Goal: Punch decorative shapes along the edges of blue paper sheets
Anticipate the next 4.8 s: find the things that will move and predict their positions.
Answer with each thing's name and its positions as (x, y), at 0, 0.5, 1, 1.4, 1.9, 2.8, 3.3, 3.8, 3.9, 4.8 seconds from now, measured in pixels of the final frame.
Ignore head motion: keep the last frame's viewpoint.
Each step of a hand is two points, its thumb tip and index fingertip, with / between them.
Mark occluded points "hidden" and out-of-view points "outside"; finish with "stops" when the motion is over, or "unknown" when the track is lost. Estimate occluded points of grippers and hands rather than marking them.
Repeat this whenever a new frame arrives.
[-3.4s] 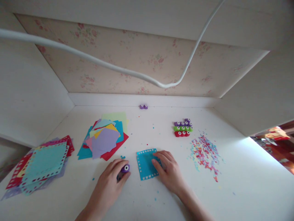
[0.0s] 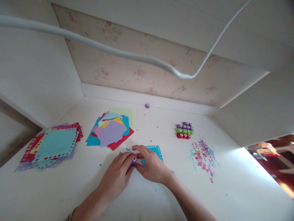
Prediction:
blue paper square with punched border: (153, 154) (152, 158) (157, 151) (153, 155) (152, 155) (149, 155) stops
purple craft punch: (134, 161) (135, 164) (139, 160) (140, 160) (140, 161) (141, 161) (142, 159) (142, 158) (142, 158) (143, 161)
left hand: (132, 164)/(138, 156) (135, 168)/(139, 159) (137, 166)/(140, 159) (137, 165)/(140, 159) (138, 165)/(141, 159) (138, 166)/(140, 159) (139, 166)/(141, 161) (138, 166)/(141, 161) (138, 166)/(141, 160) (140, 163)/(140, 165)
right hand: (138, 166)/(131, 150) (156, 158)/(158, 144) (160, 149)/(163, 142) (156, 152)/(159, 144) (155, 153)/(159, 144) (156, 161)/(155, 150) (152, 166)/(149, 157) stops

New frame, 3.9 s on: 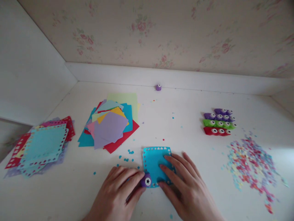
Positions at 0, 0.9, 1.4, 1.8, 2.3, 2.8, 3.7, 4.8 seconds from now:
purple craft punch: (146, 180) (145, 180) (138, 181) (123, 177) (160, 185) (206, 119) hidden (218, 111)
purple craft punch: (158, 88) (158, 88) (158, 88) (158, 88) (158, 88) (158, 88) (158, 88) (146, 142)
left hand: (142, 184)/(146, 174) (146, 178)/(146, 180) (138, 178)/(137, 180) (123, 183)/(126, 171) (156, 188)/(159, 173) (148, 188)/(154, 178) (141, 183)/(151, 180) (136, 166)/(136, 152)
right hand: (164, 182)/(159, 168) (163, 184)/(159, 169) (163, 187)/(160, 172) (164, 186)/(160, 172) (168, 201)/(159, 184) (209, 121)/(206, 118) (207, 100)/(208, 96) (150, 145)/(143, 128)

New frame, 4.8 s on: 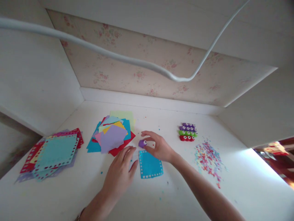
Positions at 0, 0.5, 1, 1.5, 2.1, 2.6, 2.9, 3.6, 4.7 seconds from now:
blue paper square with punched border: (150, 164) (151, 164) (160, 164) (162, 159) (160, 163) stops
purple craft punch: (142, 144) (142, 166) (140, 163) (140, 163) (142, 159) stops
left hand: (136, 160)/(137, 149) (142, 167)/(146, 161) (141, 168)/(141, 160) (141, 167)/(143, 159) stops
right hand: (146, 145)/(141, 133) (152, 163)/(150, 148) (163, 159)/(162, 151) (167, 154)/(164, 149) (164, 159)/(160, 157) stops

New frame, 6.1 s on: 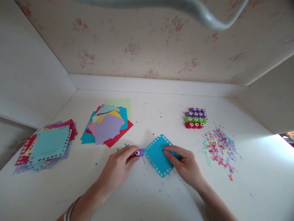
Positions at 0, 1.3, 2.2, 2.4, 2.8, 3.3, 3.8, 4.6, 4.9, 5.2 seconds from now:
purple craft punch: (140, 153) (141, 154) (144, 155) (144, 155) (146, 158) (144, 158) (128, 156) (122, 156) stops
left hand: (138, 156)/(141, 150) (140, 158)/(144, 152) (142, 159)/(145, 153) (142, 159)/(145, 152) (145, 153)/(146, 153) (144, 153)/(141, 157) (127, 151)/(128, 150) (124, 160)/(122, 149) stops
right hand: (166, 151)/(162, 149) (163, 153)/(159, 151) (158, 159)/(154, 151) (159, 159)/(154, 152) (159, 160)/(154, 152) (159, 160)/(155, 153) (159, 161)/(155, 154) (161, 153)/(160, 142) (162, 151)/(163, 139) (165, 149)/(164, 141)

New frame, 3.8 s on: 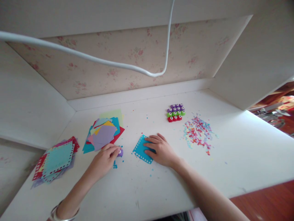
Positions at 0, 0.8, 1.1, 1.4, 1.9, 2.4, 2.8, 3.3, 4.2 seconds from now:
blue paper square with punched border: (145, 149) (146, 147) (148, 146) (149, 145) (150, 143) (148, 136) (148, 133) (148, 132) (128, 139)
purple craft punch: (120, 152) (116, 153) (117, 153) (118, 153) (118, 153) (118, 153) (119, 154) (136, 158) (143, 156)
left hand: (119, 149)/(122, 150) (117, 156)/(117, 150) (119, 157)/(118, 151) (119, 156)/(118, 151) (119, 156)/(117, 150) (118, 155)/(118, 150) (121, 156)/(120, 151) (138, 160)/(140, 152) (115, 144)/(117, 146)
right hand: (146, 151)/(143, 147) (148, 146)/(146, 137) (149, 145)/(149, 135) (151, 142)/(150, 136) (153, 137)/(152, 134) (153, 138)/(152, 130) (152, 135)/(156, 126) (153, 133)/(154, 129) (148, 137)/(148, 135)

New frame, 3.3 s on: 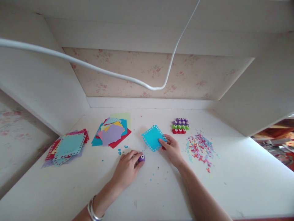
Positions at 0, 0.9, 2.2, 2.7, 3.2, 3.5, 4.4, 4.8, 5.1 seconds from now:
blue paper square with punched border: (154, 138) (136, 140) (70, 144) (68, 145) stops
purple craft punch: (141, 158) (147, 158) (147, 158) (155, 142) (177, 117) (174, 117) (172, 118) stops
left hand: (142, 162)/(144, 155) (125, 141)/(125, 144) (68, 150)/(64, 150) (127, 154)/(128, 152) (128, 156)/(131, 155) (128, 155)/(131, 156) (128, 154)/(131, 157) (128, 157)/(132, 159) (128, 157)/(132, 159)
right hand: (160, 139)/(160, 136) (155, 142)/(154, 140) (152, 149)/(150, 144) (155, 141)/(154, 139) (178, 118)/(174, 114) (175, 117)/(173, 116) (170, 114)/(175, 115) (150, 139)/(160, 149) (147, 144)/(156, 155)

